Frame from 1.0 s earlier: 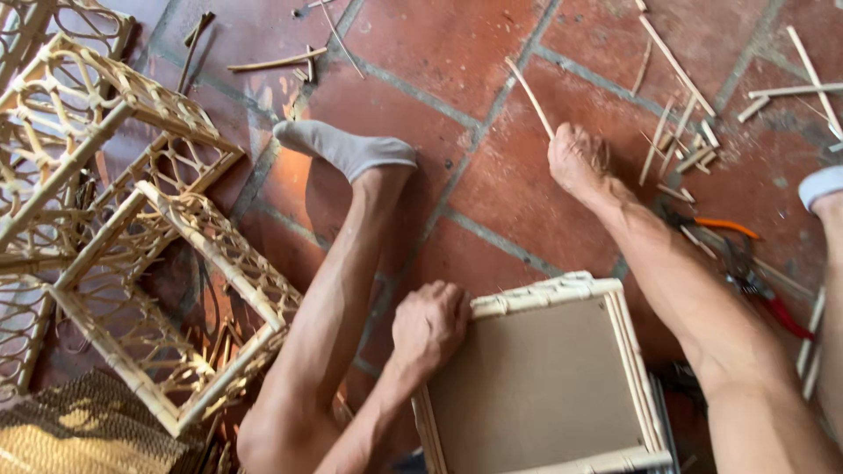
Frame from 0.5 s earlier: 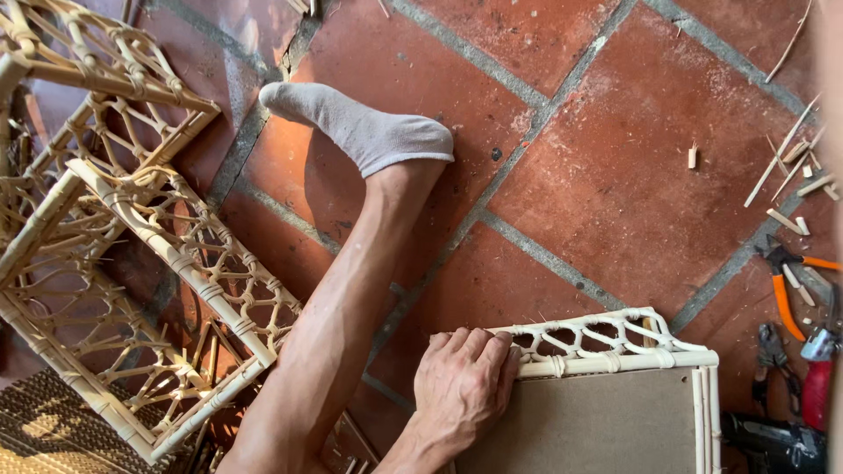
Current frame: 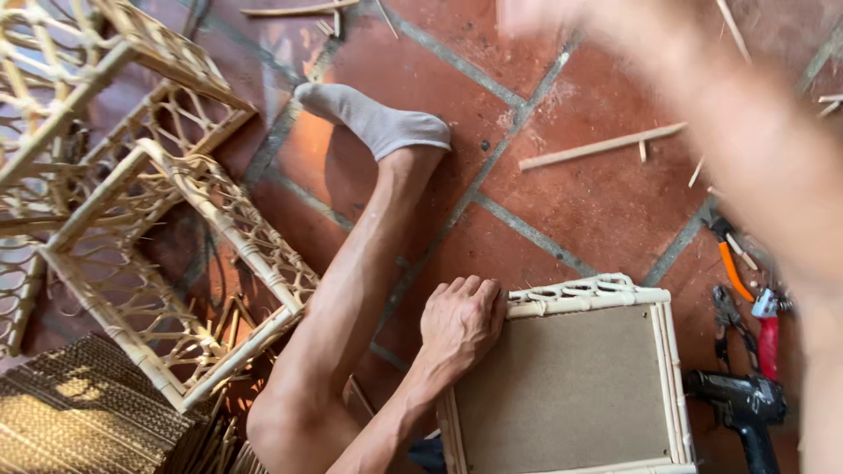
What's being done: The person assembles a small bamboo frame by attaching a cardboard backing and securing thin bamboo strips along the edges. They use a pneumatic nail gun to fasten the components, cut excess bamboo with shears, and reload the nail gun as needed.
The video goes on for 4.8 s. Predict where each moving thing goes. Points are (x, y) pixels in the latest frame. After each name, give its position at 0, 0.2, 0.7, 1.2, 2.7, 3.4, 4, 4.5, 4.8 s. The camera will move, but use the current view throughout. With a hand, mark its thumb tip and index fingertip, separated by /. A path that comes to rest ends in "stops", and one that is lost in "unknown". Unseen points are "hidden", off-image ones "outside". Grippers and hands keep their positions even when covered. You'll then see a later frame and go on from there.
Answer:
bamboo frame with cardboard backing: (560, 384) (559, 381) (560, 398) (574, 405) (553, 402) (561, 412) stops
thin bamboo strip: (603, 145) (603, 145) (687, 274) outside outside outside outside outside outside
black pneumatic nail gun: (740, 408) (740, 408) (740, 408) (740, 408) (740, 408) (748, 452) outside (755, 439) (746, 442)
left hand: (505, 295)/(494, 295) (507, 291)/(494, 295) (523, 328)/(500, 321) (597, 345)/(607, 319) (584, 349)/(611, 340) (593, 349)/(618, 340) (599, 356)/(635, 342) (604, 355)/(637, 338) (606, 359)/(637, 338)
right hand: (536, 87)/(531, 63) (534, 170)/(530, 159) (637, 202)/(635, 195) (623, 333)/(613, 332) (640, 315)/(652, 301) (739, 451)/(734, 448) outside/(812, 462) (754, 449)/(741, 426) (744, 448)/(736, 429)

